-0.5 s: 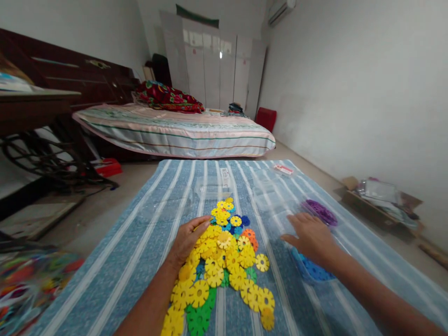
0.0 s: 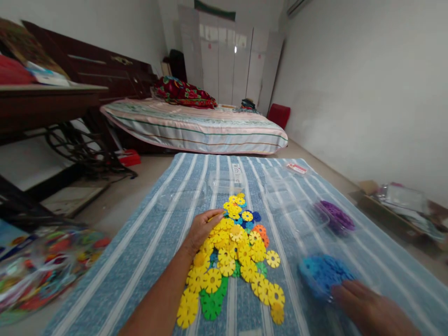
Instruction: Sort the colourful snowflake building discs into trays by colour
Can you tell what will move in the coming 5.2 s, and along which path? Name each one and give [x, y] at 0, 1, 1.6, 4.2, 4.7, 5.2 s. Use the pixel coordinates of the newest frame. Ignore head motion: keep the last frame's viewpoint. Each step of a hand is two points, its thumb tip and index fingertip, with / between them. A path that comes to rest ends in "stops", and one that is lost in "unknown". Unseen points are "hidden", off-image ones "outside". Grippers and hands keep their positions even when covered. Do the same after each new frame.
clear plastic tray: [324, 275] [233, 236] [304, 272] [322, 268] stops
right hand: [341, 301]/[335, 306] [209, 245]/[224, 237] [292, 276]/[301, 273] unknown

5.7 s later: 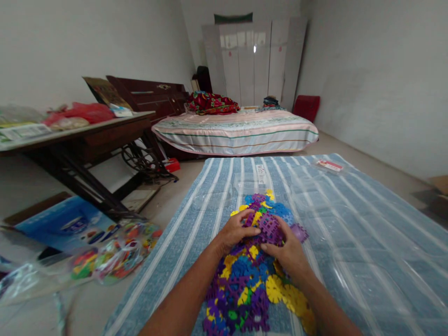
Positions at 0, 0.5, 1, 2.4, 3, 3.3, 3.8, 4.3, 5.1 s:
heap of colourful snowflake discs: [255, 257] [252, 262] [254, 261] [256, 259] [262, 260] [268, 256] [269, 257] [271, 252] [266, 256]
left hand: [261, 232]/[258, 212] [252, 219]/[250, 214] [242, 232]/[237, 218] outside/[212, 277] [249, 291]/[239, 244] [268, 256]/[254, 220] [266, 224]/[270, 206] [264, 212]/[256, 204] [259, 229]/[260, 229]
right hand: [262, 245]/[273, 217] [256, 224]/[259, 206] [264, 209]/[272, 206] [253, 271]/[247, 246] [280, 227]/[288, 213] [278, 230]/[281, 215] [291, 228]/[284, 221] [281, 304]/[275, 263] [277, 239]/[281, 218]

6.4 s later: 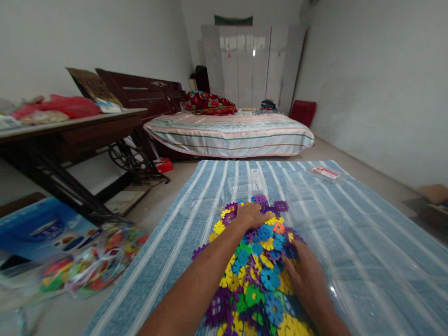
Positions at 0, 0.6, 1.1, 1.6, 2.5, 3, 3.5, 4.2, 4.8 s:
heap of colourful snowflake discs: [255, 263] [255, 274] [254, 277] [254, 277] [254, 288] [255, 276] [251, 282] [252, 280] [255, 265]
left hand: [274, 215]/[259, 211] [275, 250]/[267, 238] [240, 294]/[233, 241] [264, 267]/[249, 225] [256, 262]/[257, 245] [257, 230]/[247, 218] [257, 247]/[254, 236] outside/[207, 308] [259, 299]/[254, 260]
right hand: [284, 257]/[290, 240] [286, 252]/[287, 238] [279, 238]/[282, 226] [265, 229]/[264, 221] [271, 242]/[268, 231] [280, 333]/[279, 289] [265, 252]/[270, 226] outside/[248, 307] [270, 255]/[272, 233]

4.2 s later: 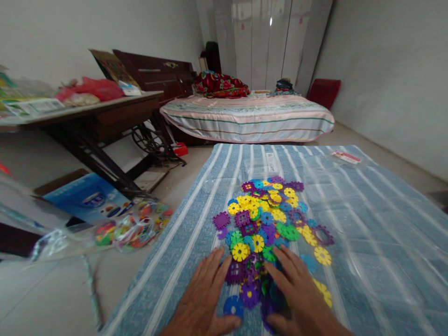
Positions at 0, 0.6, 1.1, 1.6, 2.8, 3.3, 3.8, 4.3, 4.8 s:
heap of colourful snowflake discs: [268, 243] [270, 232] [270, 231] [270, 222] [265, 218] [273, 230] [274, 243] [278, 240] [278, 240]
left hand: [233, 319]/[230, 259] [273, 258]/[270, 229] [258, 246]/[254, 220] [252, 230]/[246, 213] [235, 194]/[235, 188] [234, 194]/[234, 187] [245, 200]/[244, 201] stops
right hand: [270, 304]/[265, 261] [284, 226]/[286, 207] [277, 199]/[274, 190] [268, 209]/[269, 207] [252, 192]/[259, 188] [256, 216]/[259, 214] [300, 247]/[294, 240] [306, 287]/[300, 269] [294, 279]/[293, 266]

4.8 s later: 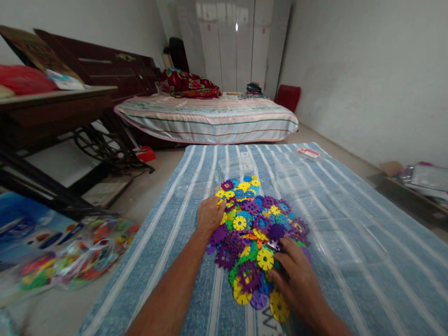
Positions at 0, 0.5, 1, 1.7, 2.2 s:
purple building piece: [277, 231] [276, 232] [305, 230] [359, 227] [369, 198]
right hand: [274, 271]/[272, 259] [286, 249]/[280, 242] [293, 233]/[286, 227] [376, 232]/[366, 229] [381, 202]/[374, 203]

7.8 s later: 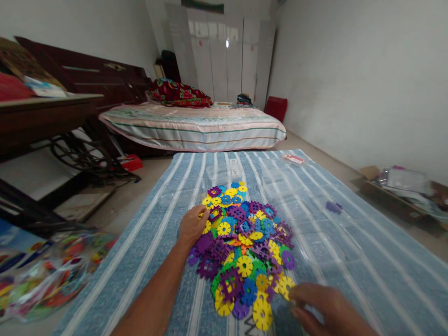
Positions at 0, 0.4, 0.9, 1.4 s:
right hand: [288, 293]/[281, 296] [280, 237]/[275, 235] [281, 235]/[279, 241] [282, 223]/[286, 236]

